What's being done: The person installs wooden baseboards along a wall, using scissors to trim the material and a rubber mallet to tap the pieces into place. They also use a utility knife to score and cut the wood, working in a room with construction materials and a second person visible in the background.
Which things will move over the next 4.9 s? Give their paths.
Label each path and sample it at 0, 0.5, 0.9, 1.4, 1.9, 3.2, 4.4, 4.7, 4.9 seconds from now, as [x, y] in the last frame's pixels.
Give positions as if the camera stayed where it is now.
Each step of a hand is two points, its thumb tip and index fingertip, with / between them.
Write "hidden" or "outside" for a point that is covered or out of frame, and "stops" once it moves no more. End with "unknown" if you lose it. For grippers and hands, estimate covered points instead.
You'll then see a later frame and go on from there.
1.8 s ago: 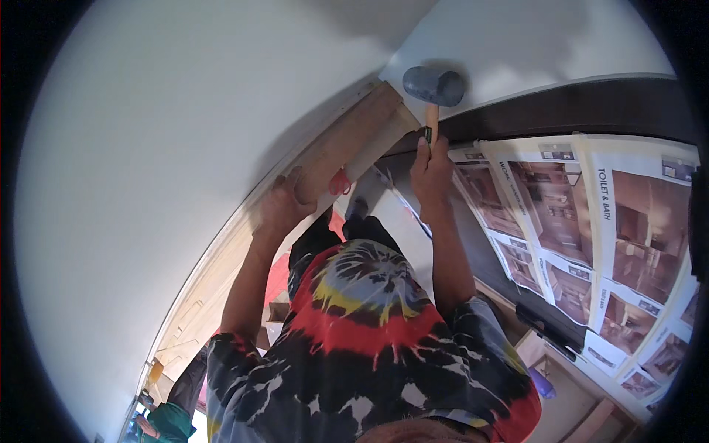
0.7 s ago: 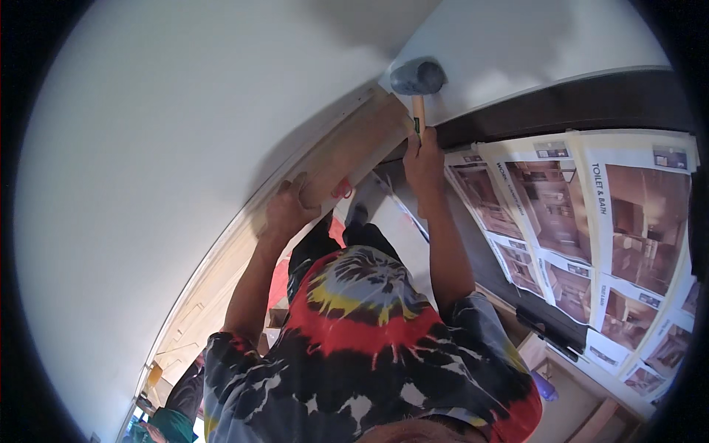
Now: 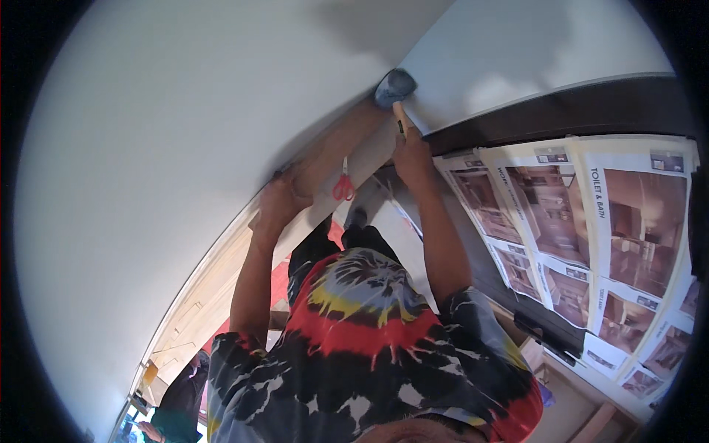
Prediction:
rubber mallet with wooden handle: [399, 109] [421, 128] [422, 144] [416, 140] [334, 225] [221, 270] stops
flat reddish wooden plank: [336, 146] [359, 166] [363, 170] [349, 180] [267, 270] [213, 299] [198, 319] stops
left hand: [308, 198]/[299, 166] [318, 212]/[311, 181] [326, 216]/[321, 185] [322, 227]/[312, 196] [272, 338]/[244, 320] [217, 316]/[203, 305] outside outside outside
right hand: [399, 137]/[410, 134] [414, 157]/[420, 158] [417, 168]/[425, 168] [414, 170]/[420, 170] [359, 226]/[360, 212] [262, 264]/[255, 254] [274, 317]/[268, 310] [246, 346]/[244, 339] [237, 365]/[234, 359]

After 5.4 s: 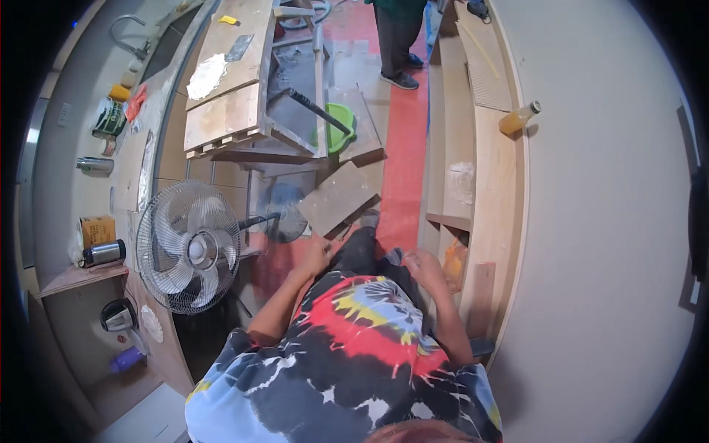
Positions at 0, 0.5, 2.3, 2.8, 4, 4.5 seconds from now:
yellow utility knife: [229, 20] [229, 20] [248, 30] [418, 264] [312, 398] [334, 412]
small piece of sandpaper: hidden [247, 100] [225, 122] [241, 107] hidden hidden
left hand: [330, 250]/[328, 246] [253, 99]/[246, 93] [233, 111]/[222, 111] [252, 105]/[245, 98] [432, 431]/[437, 423] [428, 426]/[440, 418]
right hand: [407, 260]/[409, 256] [383, 187]/[385, 183] [258, 36]/[261, 29] [408, 266]/[415, 264] [306, 385]/[303, 384] [327, 401]/[323, 400]

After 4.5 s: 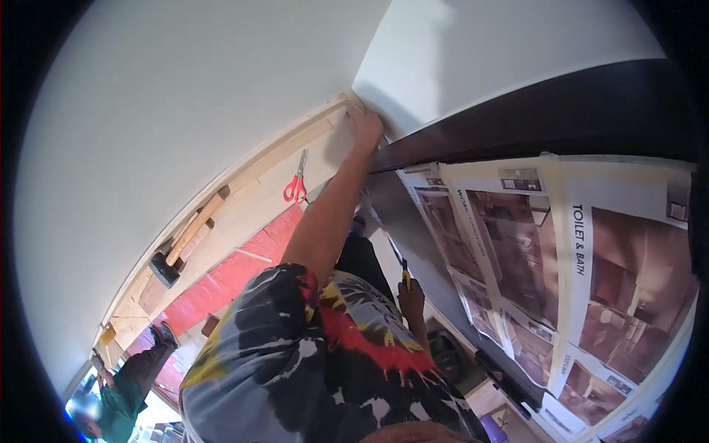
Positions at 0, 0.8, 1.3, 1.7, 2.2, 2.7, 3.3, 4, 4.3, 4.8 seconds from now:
yellow utility knife: [407, 278] [295, 244] [258, 262] [267, 256] [273, 255] stops
small piece of sandpaper: hidden hidden hidden [369, 91] [369, 88] [364, 89] [376, 106] [387, 85] [372, 89] [372, 92]
left hand: [369, 116]/[349, 105] [316, 242]/[324, 241] [284, 267]/[290, 264] [290, 266]/[293, 263] [294, 266]/[291, 260] [294, 265]/[292, 260] stops
right hand: [401, 284]/[405, 284] [351, 199]/[349, 195] [394, 131]/[397, 126] [370, 99]/[378, 97] [368, 97]/[375, 94] [368, 99]/[374, 96] [368, 105]/[373, 101] [377, 90]/[386, 91] [375, 103]/[384, 99] [376, 107]/[384, 100]

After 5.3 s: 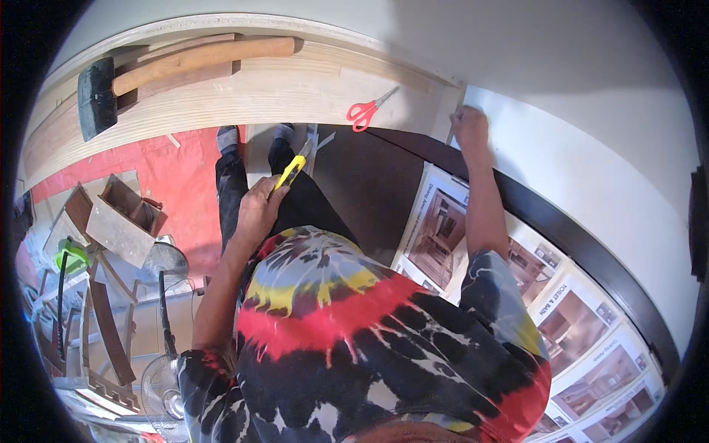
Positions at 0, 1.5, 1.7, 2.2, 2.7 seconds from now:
yellow utility knife: [291, 171] [426, 192] [419, 206] [459, 214] [451, 136]
small piece of sandpaper: hidden hidden hidden [405, 130] [288, 81]
left hand: [284, 190]/[281, 180] [398, 158]/[396, 143] [440, 127]/[434, 102] [413, 137]/[412, 126] [304, 74]/[292, 72]
right hand: [451, 117]/[457, 119] [426, 195]/[413, 191] [426, 207]/[415, 200] [466, 195]/[459, 181] [458, 140]/[453, 131]

